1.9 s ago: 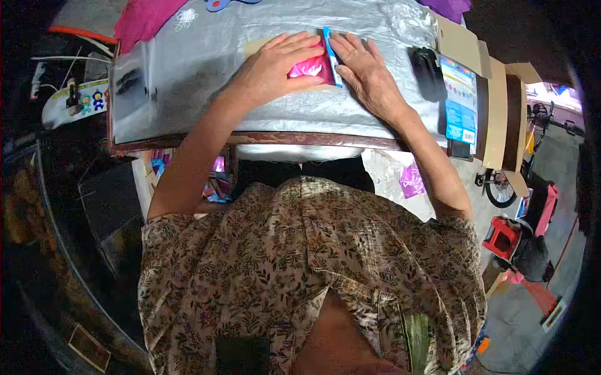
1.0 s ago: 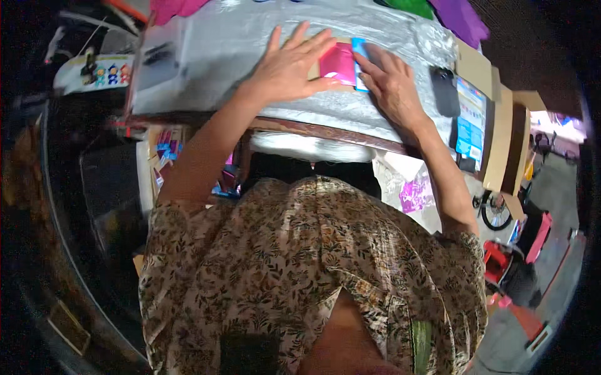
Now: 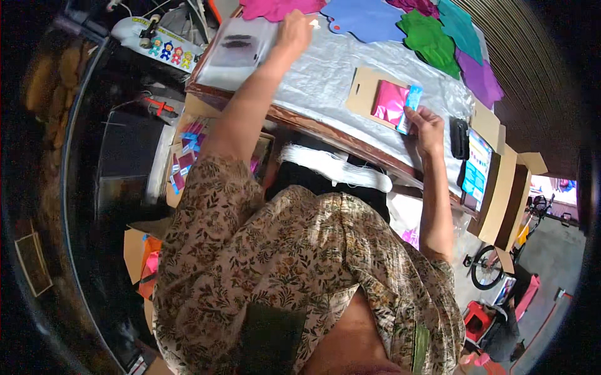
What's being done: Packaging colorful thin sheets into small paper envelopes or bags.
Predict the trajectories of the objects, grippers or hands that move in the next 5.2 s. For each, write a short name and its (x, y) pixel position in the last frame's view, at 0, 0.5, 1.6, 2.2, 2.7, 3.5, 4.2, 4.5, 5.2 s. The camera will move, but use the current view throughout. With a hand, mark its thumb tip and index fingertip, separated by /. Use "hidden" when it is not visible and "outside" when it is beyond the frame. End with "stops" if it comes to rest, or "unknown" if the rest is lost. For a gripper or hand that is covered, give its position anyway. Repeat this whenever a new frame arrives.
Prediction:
brown backing card with folded pink foil sheet and blue flap: (383, 98) (389, 104) (398, 115) (392, 119) (389, 119) (393, 119) (418, 130) (414, 133) (405, 118)
small coil of white string: (313, 22) (383, 92) hidden hidden hidden hidden hidden hidden hidden
clear plastic bag: hidden hidden hidden hidden hidden (241, 47) (346, 86) (354, 96) (351, 91)
left hand: (313, 23)/(314, 18) (374, 89)/(379, 85) (381, 88)/(380, 70) (391, 117)/(390, 109) (354, 106)/(353, 100) (236, 48)/(235, 46) (361, 77)/(357, 65) (370, 97)/(363, 89) (375, 107)/(367, 106)
right hand: (406, 109)/(410, 119) (417, 117)/(413, 115) (421, 135)/(420, 124) (416, 140)/(414, 133) (414, 142)/(412, 138) (418, 142)/(417, 136) (438, 155)/(438, 150) (434, 149)/(435, 153) (428, 127)/(426, 134)

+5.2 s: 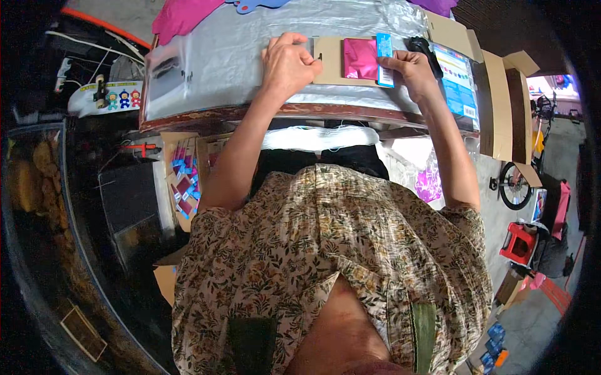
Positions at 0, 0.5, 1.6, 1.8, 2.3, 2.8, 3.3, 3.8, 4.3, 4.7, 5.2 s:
brown backing card with folded pink foil sheet and blue flap: (352, 60) (345, 59) (321, 60) (312, 58) (305, 56) (322, 37) (337, 67) (321, 78) (305, 39) (302, 31) (296, 37)
clear plastic bag: (282, 60) (286, 61) (275, 58) (274, 59) (275, 60) (309, 32) (325, 69) (312, 77) (292, 32) (292, 27) (293, 34)
left hand: (313, 64)/(305, 67) (319, 64)/(309, 67) (317, 63)/(306, 69) (305, 63)/(295, 69) (305, 61)/(295, 66) (316, 77)/(300, 58) (365, 111)/(349, 61) (374, 126)/(351, 51) (282, 55)/(305, 48) (323, 62)/(322, 46) (311, 69)/(312, 53)
right hand: (381, 59)/(382, 66) (372, 56)/(378, 64) (342, 58)/(349, 64) (335, 58)/(341, 64) (324, 55)/(331, 62) (357, 52)/(354, 55) (358, 76)/(348, 71) (347, 77)/(330, 73) (340, 63)/(338, 57) (338, 54)/(342, 48) (352, 49)/(351, 48)

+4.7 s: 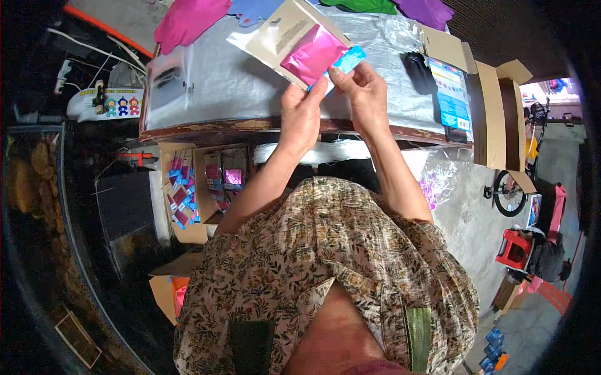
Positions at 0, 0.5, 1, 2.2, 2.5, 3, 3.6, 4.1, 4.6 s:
brown backing card with folded pink foil sheet and blue flap: (302, 47) (297, 52) (299, 53) (306, 48) (324, 56) (336, 64) (341, 70) (338, 74) (341, 64)
clear plastic bag: (293, 42) (294, 49) (295, 50) (305, 47) (325, 56) (337, 63) (344, 70) (343, 73) (344, 64)
left hand: (323, 78)/(322, 62) (311, 85)/(313, 69) (316, 88)/(318, 75) (332, 99)/(335, 90) (267, 48)/(273, 50) (283, 62)/(288, 58) (292, 72)/(286, 32) (295, 89)/(293, 44) (300, 129)/(260, 29)
right hand: (337, 70)/(341, 63) (351, 65)/(349, 64) (355, 64)/(357, 67) (350, 82)/(349, 78) (371, 82)/(369, 79) (383, 83)/(382, 80) (389, 86)/(386, 82) (388, 90)/(385, 86) (383, 87)/(378, 81)

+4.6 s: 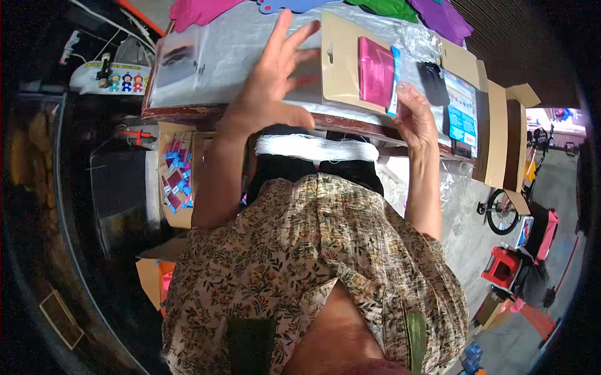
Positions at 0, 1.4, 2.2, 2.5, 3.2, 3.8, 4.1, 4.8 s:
brown backing card with folded pink foil sheet and blue flap: (362, 65) (335, 64) (335, 64) (329, 66) (334, 64) (336, 68) stops
clear plastic bag: (363, 65) (336, 65) (336, 65) (331, 66) (336, 64) (339, 69) stops
left hand: (319, 123)/(289, 16) (351, 80)/(351, 46) (360, 75)/(351, 58) (366, 77)/(349, 64) (362, 74)/(356, 69) (368, 76)/(358, 70) (362, 79)/(354, 62) unknown
right hand: (399, 93)/(395, 86) (356, 84)/(358, 61) (464, 99)/(465, 92) (462, 100)/(462, 92) (398, 94)/(398, 86) (386, 71)/(387, 66) (401, 69)/(405, 68) (448, 75)/(448, 66)

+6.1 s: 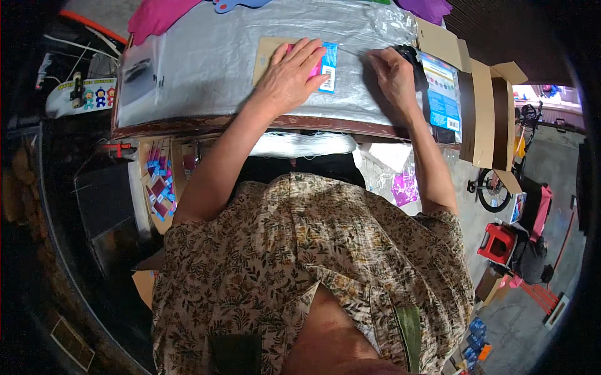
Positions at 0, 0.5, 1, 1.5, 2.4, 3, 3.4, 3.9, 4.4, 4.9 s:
brown backing card with folded pink foil sheet and blue flap: (296, 64) (296, 64) (296, 64) (296, 64) (309, 53) (311, 38) (309, 76) (305, 81) (301, 84) (313, 91)
clear plastic bag: (300, 64) (300, 64) (300, 64) (300, 64) (309, 53) (311, 38) (309, 73) (305, 78) (301, 81) (313, 87)
right hand: (371, 60)/(370, 55) (370, 59)/(368, 54) (357, 52)/(355, 46) (347, 49)/(348, 48) (373, 60)/(369, 70) (344, 25)/(338, 30) (350, 67)/(344, 68) (342, 76)/(339, 76) (338, 91)/(331, 93) (334, 79)/(330, 83)

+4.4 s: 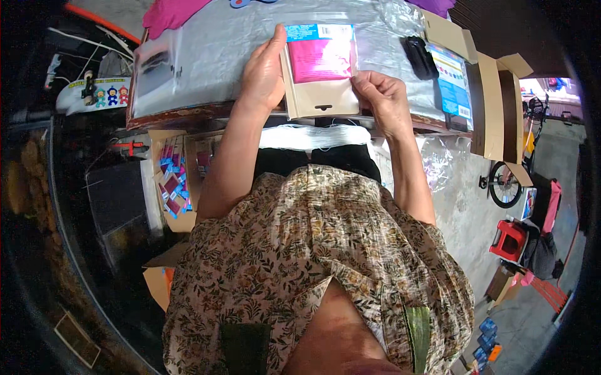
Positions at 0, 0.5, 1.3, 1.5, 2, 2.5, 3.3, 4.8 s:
brown backing card with folded pink foil sheet and blue flap: (321, 69) (332, 75) (330, 98) (336, 108) (334, 118) (335, 122) (343, 120) (357, 120)
clear plastic bag: (321, 67) (332, 72) (330, 96) (335, 105) (334, 115) (335, 119) (343, 117) (356, 117)
left hand: (279, 28)/(300, 31) (297, 37)/(313, 40) (321, 51)/(333, 55) (340, 66)/(348, 70) (345, 83)/(350, 81) (349, 87)/(354, 87) (366, 90)/(366, 89) (380, 88)/(380, 88)
right hand: (354, 79)/(348, 82) (351, 67)/(347, 71) (368, 54)/(376, 44) (353, 73)/(354, 56) (361, 84)/(359, 72) (365, 78)/(366, 72) (378, 93)/(380, 80) (396, 98)/(400, 85)

